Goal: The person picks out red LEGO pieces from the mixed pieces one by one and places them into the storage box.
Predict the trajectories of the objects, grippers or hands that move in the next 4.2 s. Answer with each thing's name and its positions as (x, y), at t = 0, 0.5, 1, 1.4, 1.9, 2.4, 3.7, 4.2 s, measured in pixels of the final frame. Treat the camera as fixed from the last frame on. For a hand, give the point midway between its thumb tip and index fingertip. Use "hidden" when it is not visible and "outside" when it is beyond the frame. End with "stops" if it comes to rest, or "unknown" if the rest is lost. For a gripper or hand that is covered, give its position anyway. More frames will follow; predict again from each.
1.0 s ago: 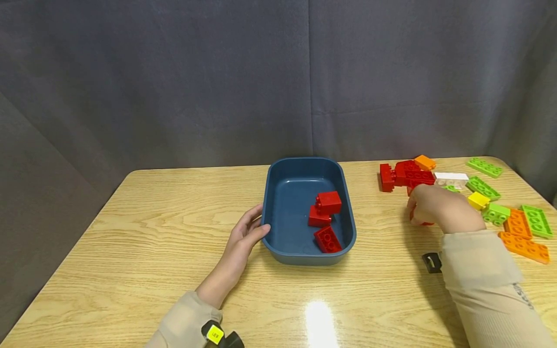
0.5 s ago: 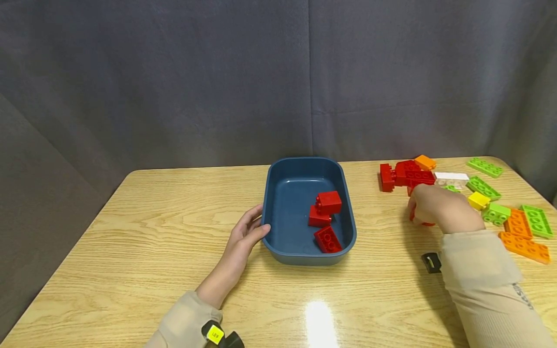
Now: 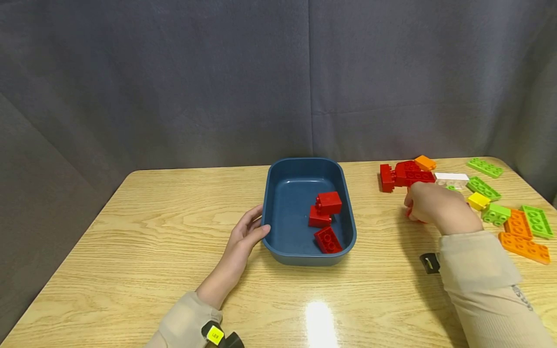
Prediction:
red square LEGO brick: (411, 211) (402, 202) (388, 187) (373, 177) (358, 175) (345, 180) (337, 186) (319, 195)
red LEGO brick: (328, 202) (328, 202) (328, 202) (328, 202) (328, 202) (328, 202) (327, 203) (293, 186)

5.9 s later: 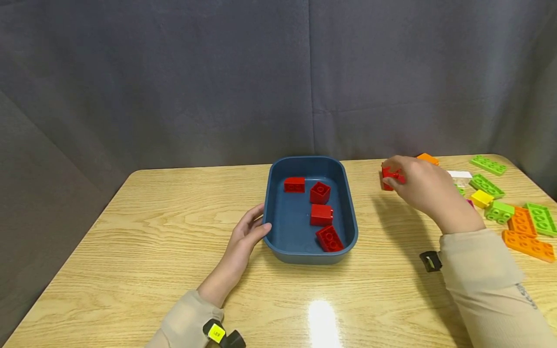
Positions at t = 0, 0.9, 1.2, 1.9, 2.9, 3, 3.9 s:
small red LEGO brick: (422, 189) (422, 189) (422, 189) (422, 189) (417, 190) (417, 190) (404, 194)
right hand: (380, 176) (410, 179) (417, 181) (412, 187) (406, 194) (405, 194) (395, 199)

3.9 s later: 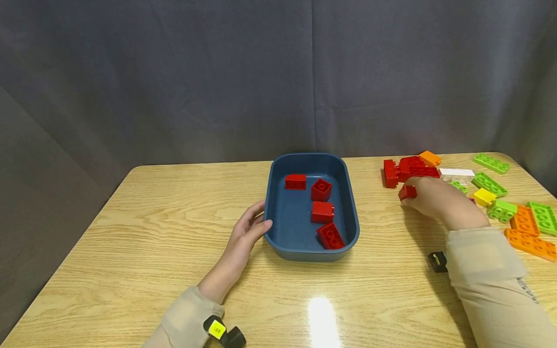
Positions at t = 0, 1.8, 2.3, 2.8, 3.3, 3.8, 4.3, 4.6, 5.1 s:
small red LEGO brick: (407, 192) (389, 179) (376, 175) (359, 176) (347, 182) (341, 190) (338, 194) (337, 197) (335, 201)
right hand: (397, 197) (381, 185) (367, 179) (352, 180) (342, 187) (336, 193) (334, 197) stops

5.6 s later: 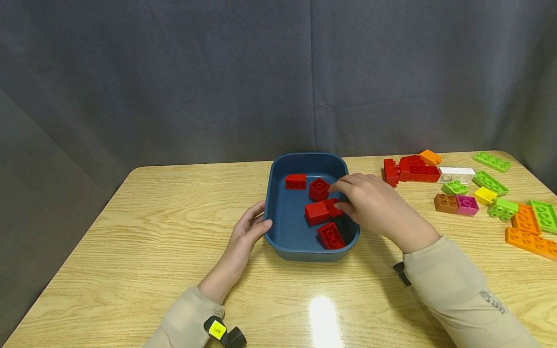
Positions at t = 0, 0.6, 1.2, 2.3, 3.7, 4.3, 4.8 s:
red rectangular LEGO brick: (391, 172) (391, 172) (391, 172) (391, 172) (382, 171) (371, 165) (358, 162)
right hand: (332, 199) (343, 185) (366, 171) (374, 176) (372, 174) (361, 171) (348, 168)

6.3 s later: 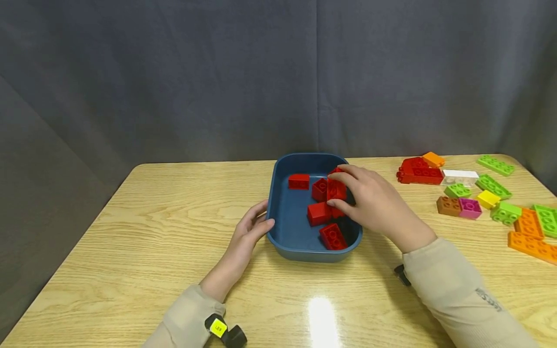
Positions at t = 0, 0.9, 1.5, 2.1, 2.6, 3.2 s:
right hand: (328, 191) (330, 194) (332, 188) (345, 169) (365, 168) (387, 172)

